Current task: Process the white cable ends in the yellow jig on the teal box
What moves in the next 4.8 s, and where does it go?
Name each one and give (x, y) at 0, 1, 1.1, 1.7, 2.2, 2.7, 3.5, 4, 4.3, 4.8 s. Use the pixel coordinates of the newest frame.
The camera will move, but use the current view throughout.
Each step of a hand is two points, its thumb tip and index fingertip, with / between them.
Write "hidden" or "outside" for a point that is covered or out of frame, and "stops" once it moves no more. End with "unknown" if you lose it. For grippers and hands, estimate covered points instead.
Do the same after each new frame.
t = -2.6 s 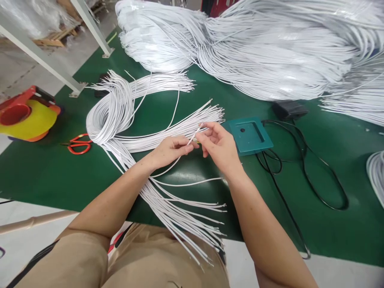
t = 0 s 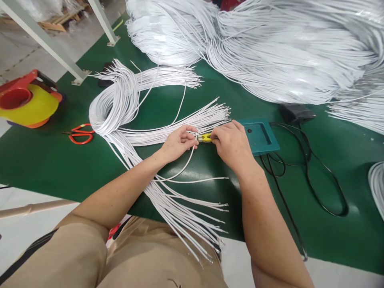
bundle of white cables: (119, 126) (119, 126) (119, 126) (119, 126) (121, 133) (119, 137) (111, 145) (116, 136) (116, 130) (110, 129)
single white cable: (183, 169) (183, 168) (184, 167) (186, 166) (197, 172) hidden hidden hidden hidden hidden
single white cable: hidden hidden hidden hidden hidden hidden hidden hidden (186, 159) (182, 168)
left hand: (198, 143)/(196, 133) (196, 145)/(193, 134) (196, 143)/(193, 131) (200, 144)/(200, 140) (174, 137)/(168, 118) (167, 136)/(164, 131) (230, 130)/(221, 122) (200, 136)/(198, 138) (192, 128)/(188, 127) (188, 133)/(176, 133)
right hand: (217, 137)/(212, 140) (233, 126)/(237, 116) (234, 126)/(237, 117) (221, 128)/(215, 129) (172, 184)/(179, 178) (152, 218)/(158, 206) (231, 148)/(231, 117) (195, 123)/(197, 128) (196, 126)/(199, 134) (190, 130)/(190, 135)

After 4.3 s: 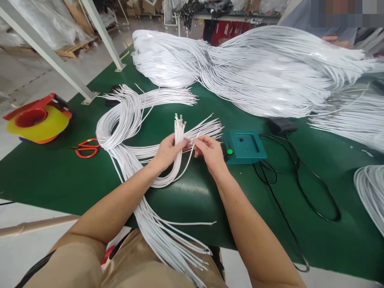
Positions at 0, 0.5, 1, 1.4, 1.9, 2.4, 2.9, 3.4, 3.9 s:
single white cable: (185, 169) (182, 176) (184, 180) (183, 183) (184, 180) (186, 179) (188, 177) stops
left hand: (189, 140)/(186, 139) (186, 145)/(176, 145) (191, 150)/(181, 149) (194, 153)/(182, 150) (192, 150)/(189, 142) (192, 147)/(191, 138) (194, 148)/(192, 139) stops
right hand: (193, 139)/(196, 145) (188, 142)/(188, 147) (189, 142)/(190, 144) (193, 136)/(192, 145) (191, 140)/(192, 146) (196, 142)/(195, 144) (209, 145)/(207, 141) (210, 142)/(209, 144) (223, 137)/(227, 126)

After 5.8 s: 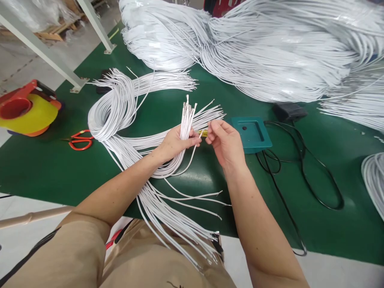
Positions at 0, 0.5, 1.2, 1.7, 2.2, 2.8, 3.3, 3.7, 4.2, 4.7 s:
single white cable: (190, 163) (188, 164) (188, 164) (187, 164) (187, 164) (187, 163) (186, 164) (186, 166) (195, 186) (195, 186)
single white cable: hidden hidden hidden hidden hidden hidden hidden hidden (184, 156) (190, 164)
left hand: (203, 141)/(191, 137) (202, 139)/(191, 135) (205, 140)/(192, 139) (200, 139)/(201, 127) (197, 139)/(195, 129) (196, 140)/(195, 130) (194, 140)/(193, 132) (194, 137)/(193, 126) (196, 135)/(195, 131) (202, 140)/(190, 136)
right hand: (209, 122)/(207, 128) (200, 131)/(202, 136) (205, 124)/(206, 139) (201, 132)/(198, 137) (213, 135)/(209, 132) (213, 131)/(207, 135) (226, 125)/(230, 113) (186, 148)/(188, 147) (190, 145)/(194, 154) (196, 129)/(199, 131)

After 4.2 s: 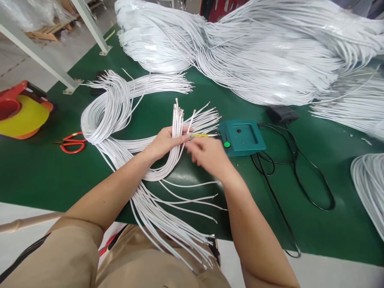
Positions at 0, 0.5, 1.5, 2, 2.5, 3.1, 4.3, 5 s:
single white cable: (179, 158) (184, 167) (184, 169) (183, 168) (183, 169) (183, 169) (183, 170) (194, 159)
left hand: (191, 137)/(190, 133) (196, 143)/(184, 139) (197, 142)/(184, 140) (195, 139)/(193, 126) (194, 141)/(195, 133) (191, 140)/(189, 131) (190, 141)/(187, 133) (189, 134)/(188, 134)
right hand: (185, 148)/(188, 157) (190, 132)/(193, 134) (197, 126)/(202, 143) (194, 131)/(193, 136) (198, 136)/(198, 139) (198, 135)/(197, 134) (220, 128)/(226, 116) (167, 179)/(170, 184)

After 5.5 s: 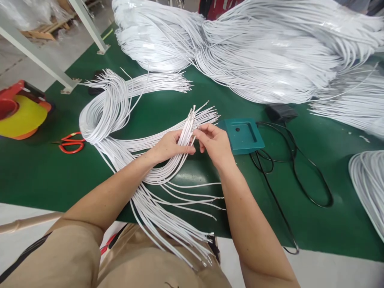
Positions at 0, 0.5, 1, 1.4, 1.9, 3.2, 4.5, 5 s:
single white cable: (183, 162) (180, 164) (181, 168) (179, 164) (179, 166) (179, 167) (191, 186) (191, 186)
left hand: (196, 148)/(192, 141) (196, 138)/(184, 135) (198, 143)/(186, 140) (194, 138)/(192, 127) (191, 138)/(191, 129) (191, 141)/(188, 132) (197, 146)/(194, 140) (194, 138)/(184, 134)
right hand: (194, 129)/(197, 131) (194, 131)/(198, 138) (196, 125)/(203, 141) (196, 128)/(195, 134) (197, 133)/(196, 134) (220, 126)/(224, 114) (193, 129)/(196, 132) (193, 132)/(198, 139)

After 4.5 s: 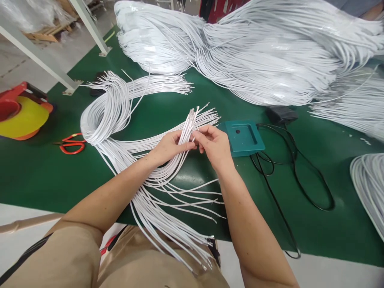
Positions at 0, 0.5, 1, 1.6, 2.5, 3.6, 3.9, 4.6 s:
single white cable: (183, 161) (182, 165) (183, 168) (182, 166) (183, 166) (182, 167) (182, 166) (193, 186)
left hand: (196, 147)/(193, 142) (194, 140)/(183, 135) (194, 142)/(185, 138) (193, 140)/(193, 128) (190, 139)/(188, 131) (190, 142)/(187, 134) (188, 138)/(185, 131) (192, 140)/(188, 134)
right hand: (193, 131)/(196, 133) (192, 134)/(198, 141) (195, 128)/(201, 143) (193, 134)/(191, 136) (205, 137)/(202, 135) (221, 127)/(225, 115) (208, 132)/(209, 125) (191, 139)/(193, 145)

